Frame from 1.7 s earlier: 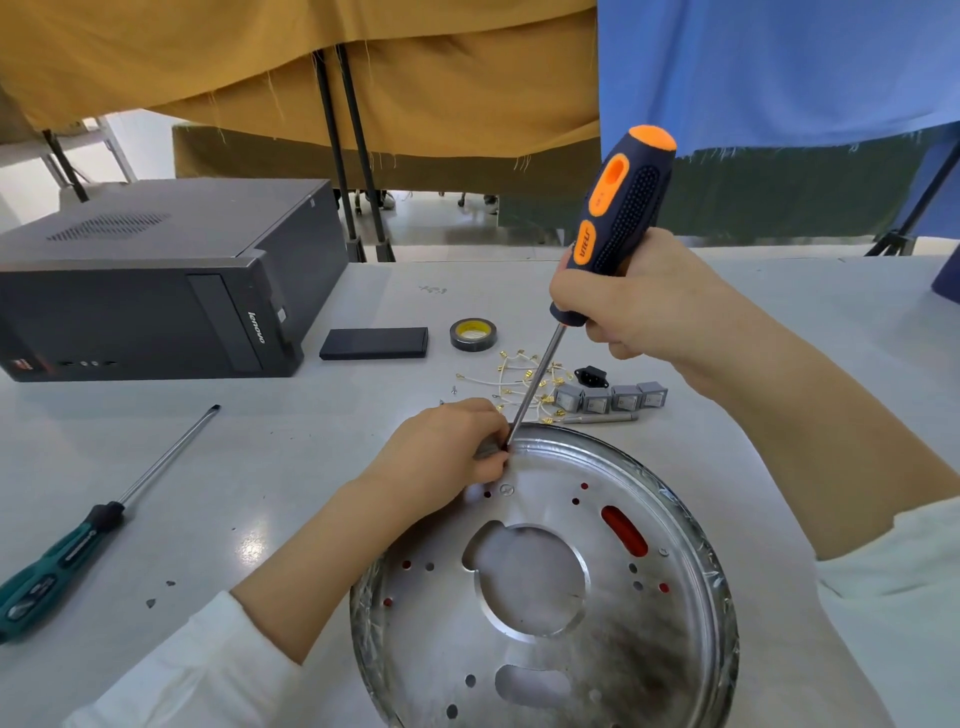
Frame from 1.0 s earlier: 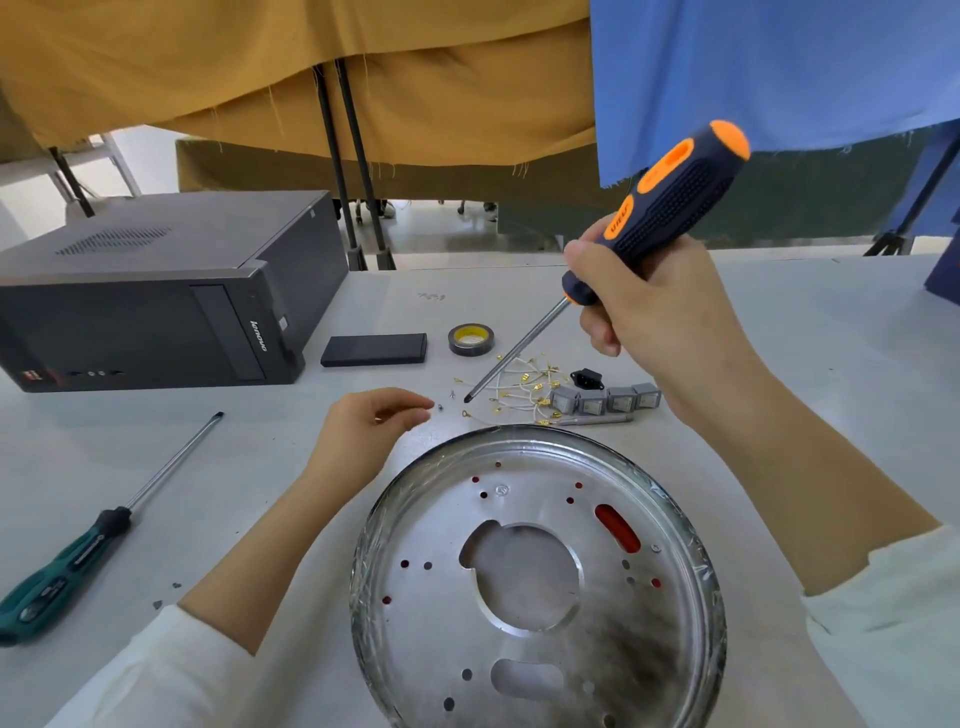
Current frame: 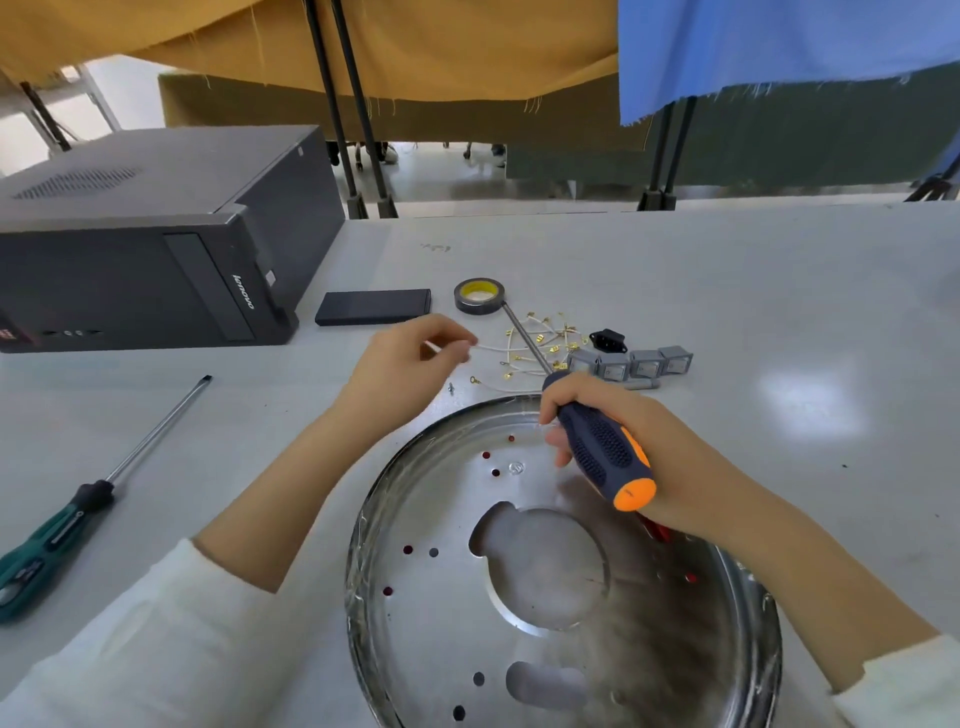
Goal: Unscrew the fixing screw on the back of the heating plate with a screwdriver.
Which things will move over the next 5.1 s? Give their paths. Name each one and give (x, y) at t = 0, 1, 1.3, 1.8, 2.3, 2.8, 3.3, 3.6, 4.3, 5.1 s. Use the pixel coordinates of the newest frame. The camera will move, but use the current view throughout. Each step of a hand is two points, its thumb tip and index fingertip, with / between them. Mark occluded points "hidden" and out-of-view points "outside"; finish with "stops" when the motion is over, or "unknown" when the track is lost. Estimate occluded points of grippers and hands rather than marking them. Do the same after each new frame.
navy and orange screwdriver: (581, 420) (711, 349) (671, 318) (693, 294) (699, 303) (694, 303) (689, 301) (673, 295) (670, 273) (623, 248)
round metal heating plate: (561, 579) (581, 572) (577, 581) (550, 565) (533, 568) (534, 569) stops
left hand: (463, 340)/(475, 344) (466, 409)/(490, 387) (475, 416)/(480, 398) (477, 410)/(485, 395) (460, 407)/(481, 388) (461, 407)/(481, 391) (462, 406)/(480, 392) (476, 411)/(504, 373) (496, 411)/(524, 410) (493, 412)/(518, 415)
right hand: (549, 438)/(527, 447) (672, 346)/(661, 338) (630, 317)/(608, 304) (629, 280)/(661, 329) (633, 295)/(680, 357) (629, 293)/(658, 351) (622, 292)/(660, 350) (604, 293)/(655, 341) (602, 271)/(652, 325) (547, 237)/(613, 279)

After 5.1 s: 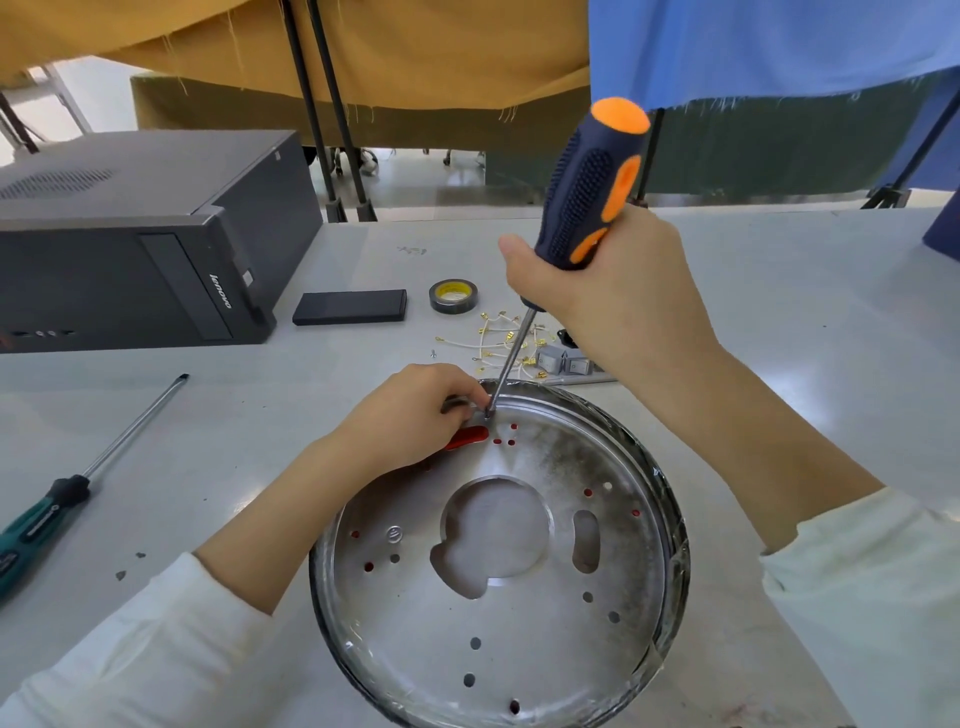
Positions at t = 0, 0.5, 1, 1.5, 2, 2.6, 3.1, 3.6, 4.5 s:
navy and orange screwdriver: (567, 245) (526, 206) (507, 218) (523, 220) (518, 218) (513, 228) (518, 226) (521, 215) (539, 225)
left hand: (463, 403)/(486, 406) (462, 402)/(485, 401) (471, 409)/(492, 402) (491, 394)/(501, 404) (499, 393)/(512, 401) (507, 400)/(503, 409) (509, 401)/(506, 410) (496, 390)/(516, 404) (502, 389)/(516, 402)
right hand: (501, 235)/(559, 273) (491, 198)/(523, 223) (460, 245)/(506, 264) (464, 220)/(514, 240) (459, 259)/(481, 270) (467, 273)/(471, 267) (460, 241)/(504, 246) (471, 246)/(489, 256) (469, 224)/(538, 257)

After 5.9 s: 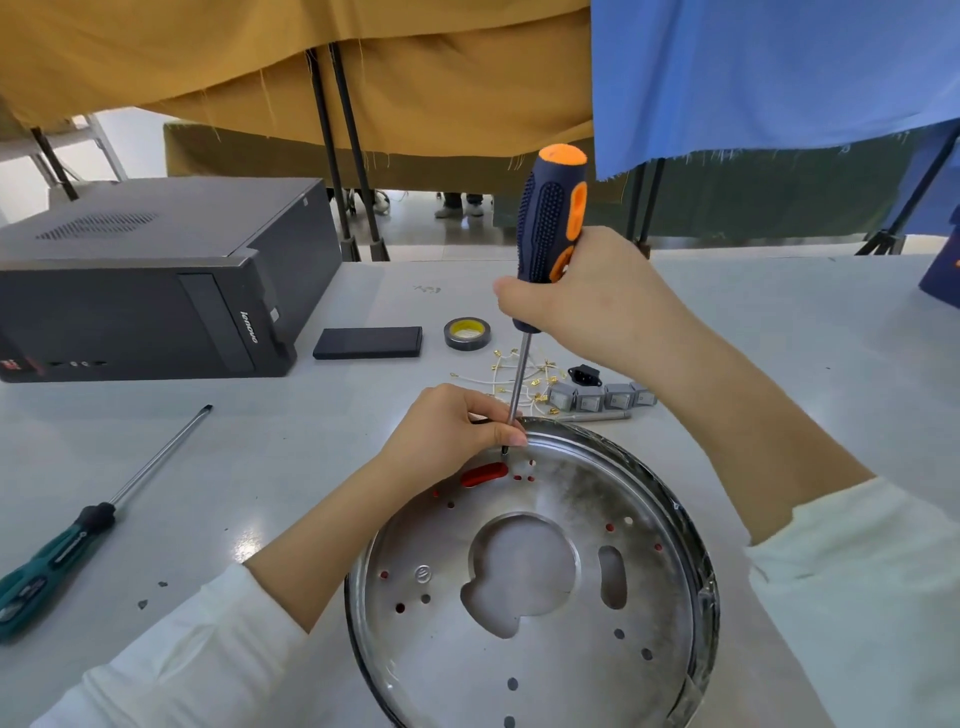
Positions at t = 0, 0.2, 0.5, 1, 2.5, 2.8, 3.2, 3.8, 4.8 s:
navy and orange screwdriver: (538, 270) (559, 271) (552, 276) (548, 271) (545, 268) (533, 268) (531, 266) (553, 272) (537, 267)
left hand: (528, 431)/(526, 434) (520, 424)/(542, 421) (514, 424)/(532, 433) (526, 426)/(531, 422) stops
right hand: (491, 283)/(543, 298) (512, 313)/(546, 310) (505, 305)/(535, 314) (513, 315)/(513, 301) (513, 304)/(513, 299) (491, 299)/(516, 296) (495, 298)/(524, 305) (505, 298)/(543, 306) (499, 296)/(518, 298)

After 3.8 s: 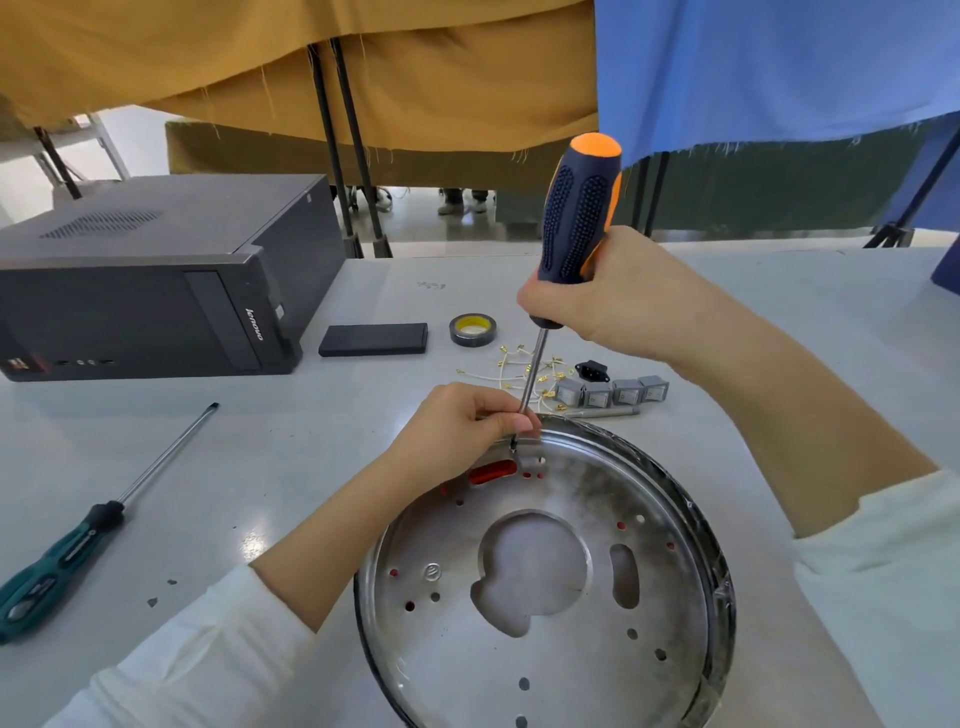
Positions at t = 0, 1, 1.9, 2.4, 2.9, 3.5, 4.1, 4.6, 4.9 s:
left hand: (526, 414)/(543, 423) (533, 420)/(539, 419) (531, 424)/(535, 423) (530, 424)/(533, 426) (529, 428)/(537, 435) (526, 430)/(526, 431) (532, 442)/(520, 437) (515, 443)/(520, 436) (521, 439)/(517, 428)
right hand: (515, 292)/(553, 301) (509, 291)/(528, 293) (518, 300)/(535, 296) (503, 294)/(540, 301) (508, 292)/(549, 296) (493, 284)/(550, 302) (503, 288)/(551, 305) (518, 299)/(564, 303) (535, 295)/(567, 295)

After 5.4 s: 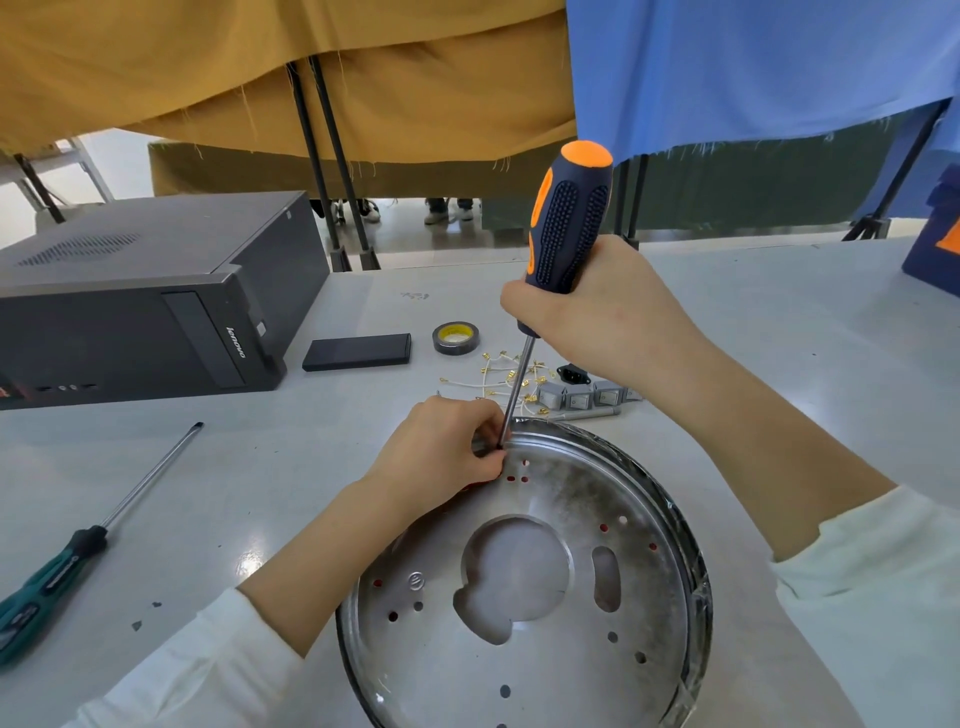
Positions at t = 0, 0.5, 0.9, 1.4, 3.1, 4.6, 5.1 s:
navy and orange screwdriver: (552, 275) (534, 289) (559, 268) (627, 255) (537, 405) (685, 425) (685, 425)
round metal heating plate: (523, 585) (523, 585) (523, 585) (523, 585) (523, 585) (510, 598) (566, 507)
small fixing screw: (498, 452) (502, 450) (504, 444) (495, 428) hidden hidden hidden
left hand: (500, 450)/(497, 441) (504, 447)/(500, 439) (513, 434)/(501, 424) (505, 423)/(491, 425) (511, 333)/(528, 356) (427, 417)/(444, 430) (408, 500)/(449, 484)
right hand: (513, 293)/(555, 305) (496, 307)/(534, 318) (515, 280)/(564, 300) (557, 240)/(584, 294) (511, 395)/(480, 374) (595, 463)/(611, 480) (673, 433)/(689, 459)

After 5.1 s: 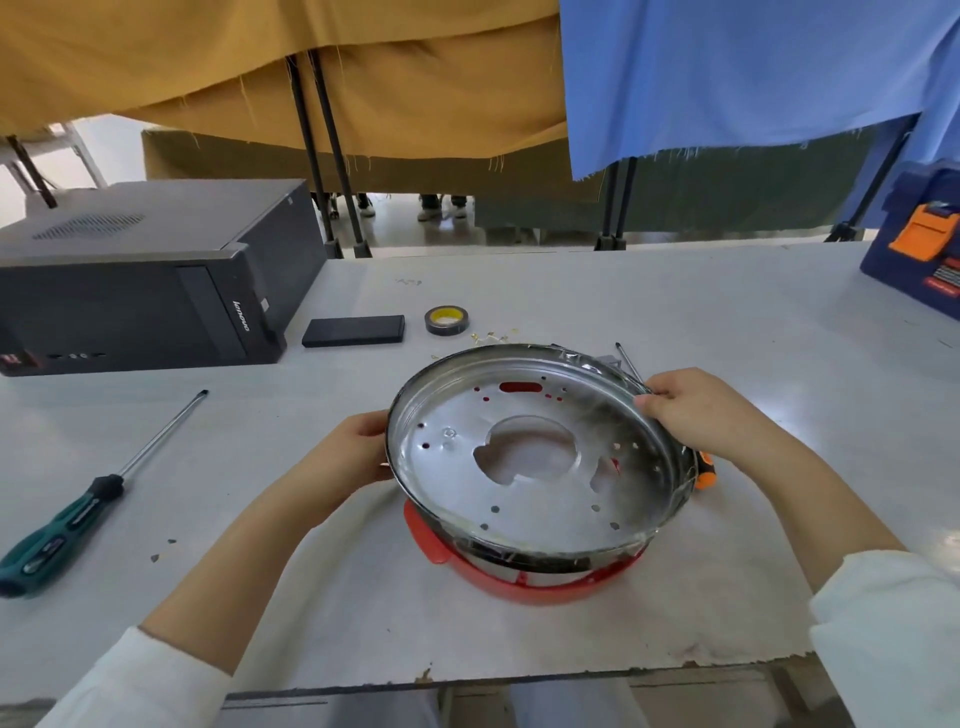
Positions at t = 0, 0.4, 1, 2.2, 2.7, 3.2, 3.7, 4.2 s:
round metal heating plate: (540, 458) (528, 459) (540, 491) (563, 495) (586, 506) (612, 510) (587, 517) (568, 499)
red plastic base ring: (525, 525) (505, 520) (437, 533) (420, 572) (345, 534) (329, 528) (284, 524) (286, 513)
left hand: (400, 452)/(438, 438) (415, 393)/(457, 420) (397, 436)/(380, 465) (409, 443)/(443, 435) (327, 426)/(362, 412) (446, 443)/(460, 410) (418, 446)/(426, 428) (418, 440)/(427, 421)
right hand: (636, 398)/(650, 421) (623, 410)/(641, 434) (617, 411)/(628, 433) (519, 371)/(515, 376) (555, 381)/(562, 398) (580, 397)/(582, 412) (564, 401)/(568, 401) (556, 387)/(568, 394)

